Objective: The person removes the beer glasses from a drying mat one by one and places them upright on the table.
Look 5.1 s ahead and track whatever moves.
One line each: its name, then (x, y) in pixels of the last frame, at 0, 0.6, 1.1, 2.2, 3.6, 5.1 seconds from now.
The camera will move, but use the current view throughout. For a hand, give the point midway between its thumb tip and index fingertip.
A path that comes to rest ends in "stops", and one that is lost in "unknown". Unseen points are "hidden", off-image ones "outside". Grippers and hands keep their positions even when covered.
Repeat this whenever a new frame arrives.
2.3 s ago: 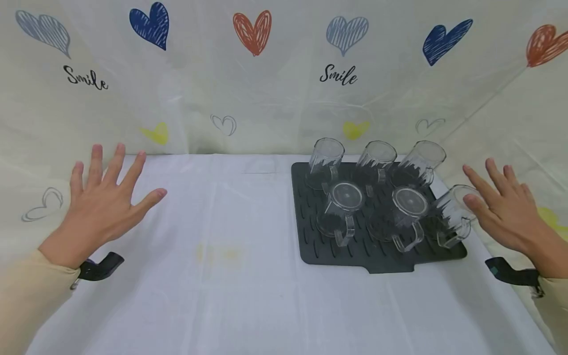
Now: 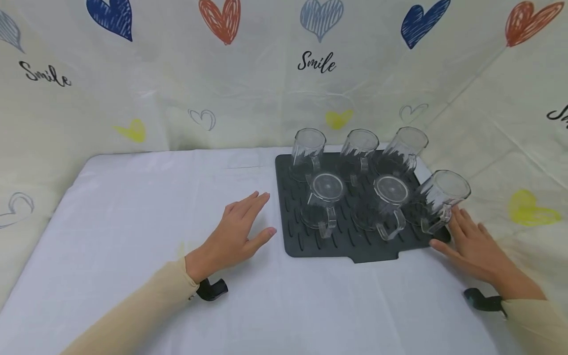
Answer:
clear glass beer mug: (322, 201) (322, 201) (322, 201) (322, 201) (314, 195) (296, 179)
left hand: (278, 214) (304, 227) (320, 230) (339, 233) (335, 226) (312, 211)

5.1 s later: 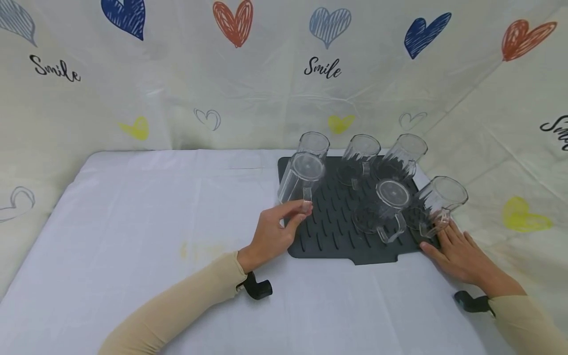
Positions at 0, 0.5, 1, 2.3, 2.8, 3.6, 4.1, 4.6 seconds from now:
clear glass beer mug: (301, 180) (310, 177) (312, 174) (317, 174) (321, 176) (315, 178) (316, 178) (320, 174)
left hand: (317, 212) (317, 209) (311, 207) (314, 209) (322, 210) (319, 213) (321, 212) (324, 202)
right hand: (441, 233) (460, 221) (497, 190) (415, 150) (373, 162) (344, 183) (347, 182) (351, 178)

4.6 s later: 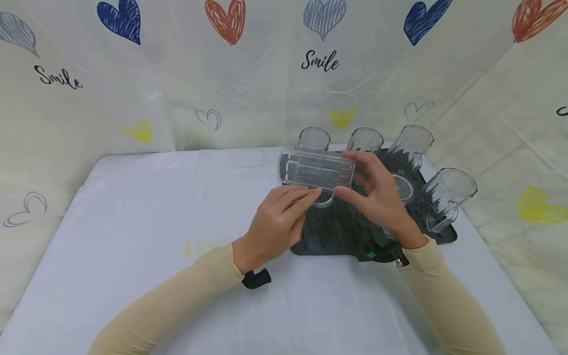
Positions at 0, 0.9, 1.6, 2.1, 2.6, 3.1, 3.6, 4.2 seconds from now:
clear glass beer mug: (317, 171) (321, 159) (315, 159) (315, 157) (315, 158) (312, 157) (298, 157) (283, 155)
left hand: (320, 199) (307, 190) (302, 185) (300, 181) (302, 181) (306, 185) (302, 187) (288, 188)
right hand: (349, 174) (355, 162) (349, 164) (348, 163) (349, 165) (368, 154) (402, 144) (455, 146)

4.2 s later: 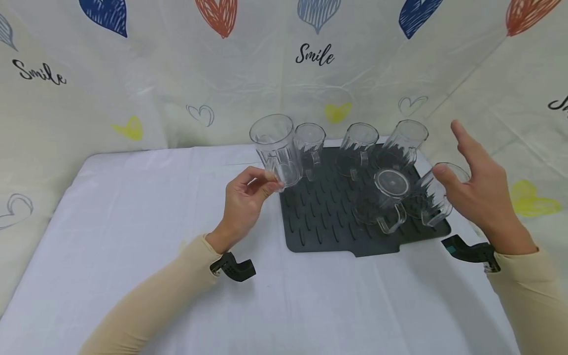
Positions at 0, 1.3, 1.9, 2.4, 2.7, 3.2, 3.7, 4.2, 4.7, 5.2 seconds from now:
clear glass beer mug: (279, 152) (257, 150) stops
left hand: (284, 185) (265, 178) (264, 174) (266, 173) (265, 171) (267, 170) (271, 169) (273, 170) (268, 169) (258, 164)
right hand: (451, 141) (469, 197) (459, 208) (444, 216) stops

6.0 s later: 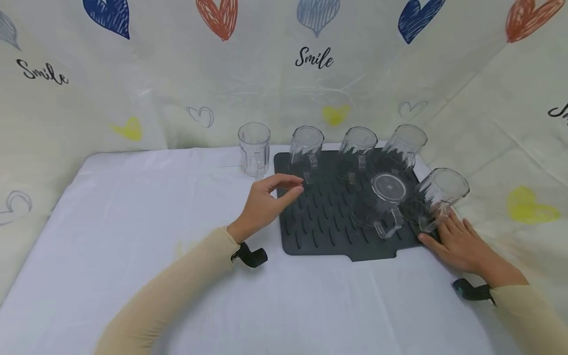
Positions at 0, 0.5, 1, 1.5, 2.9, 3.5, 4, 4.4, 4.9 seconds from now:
clear glass beer mug: (380, 201) (380, 201) (380, 201) (380, 201) (380, 201) (380, 201) (375, 196) (370, 192) (371, 188)
left hand: (308, 188) (340, 210) (363, 226) (381, 231) (401, 235) (405, 231) (399, 225) (389, 224) (383, 223)
right hand: (440, 225) (441, 226) (441, 226) (441, 226) (439, 224) (440, 226) (441, 222) (449, 224) (475, 212)

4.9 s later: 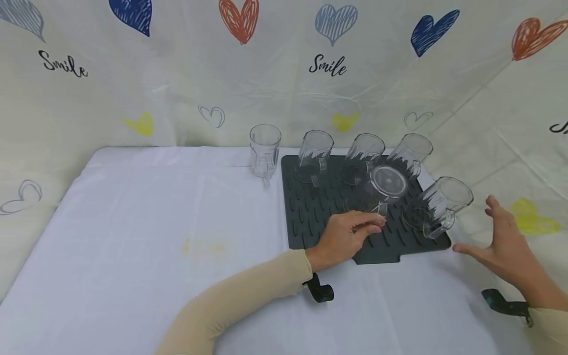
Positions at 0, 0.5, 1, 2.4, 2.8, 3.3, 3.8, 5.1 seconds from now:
clear glass beer mug: (377, 193) (379, 192) (379, 195) (351, 184) (344, 183) (339, 187) (333, 187) (350, 173)
left hand: (391, 227) (387, 227) (379, 226) (354, 213) (350, 214) (344, 218) (340, 221) (332, 188)
right hand: (477, 221) (509, 189) (496, 159) (391, 174) (380, 188) (372, 193) (367, 193) (381, 177)

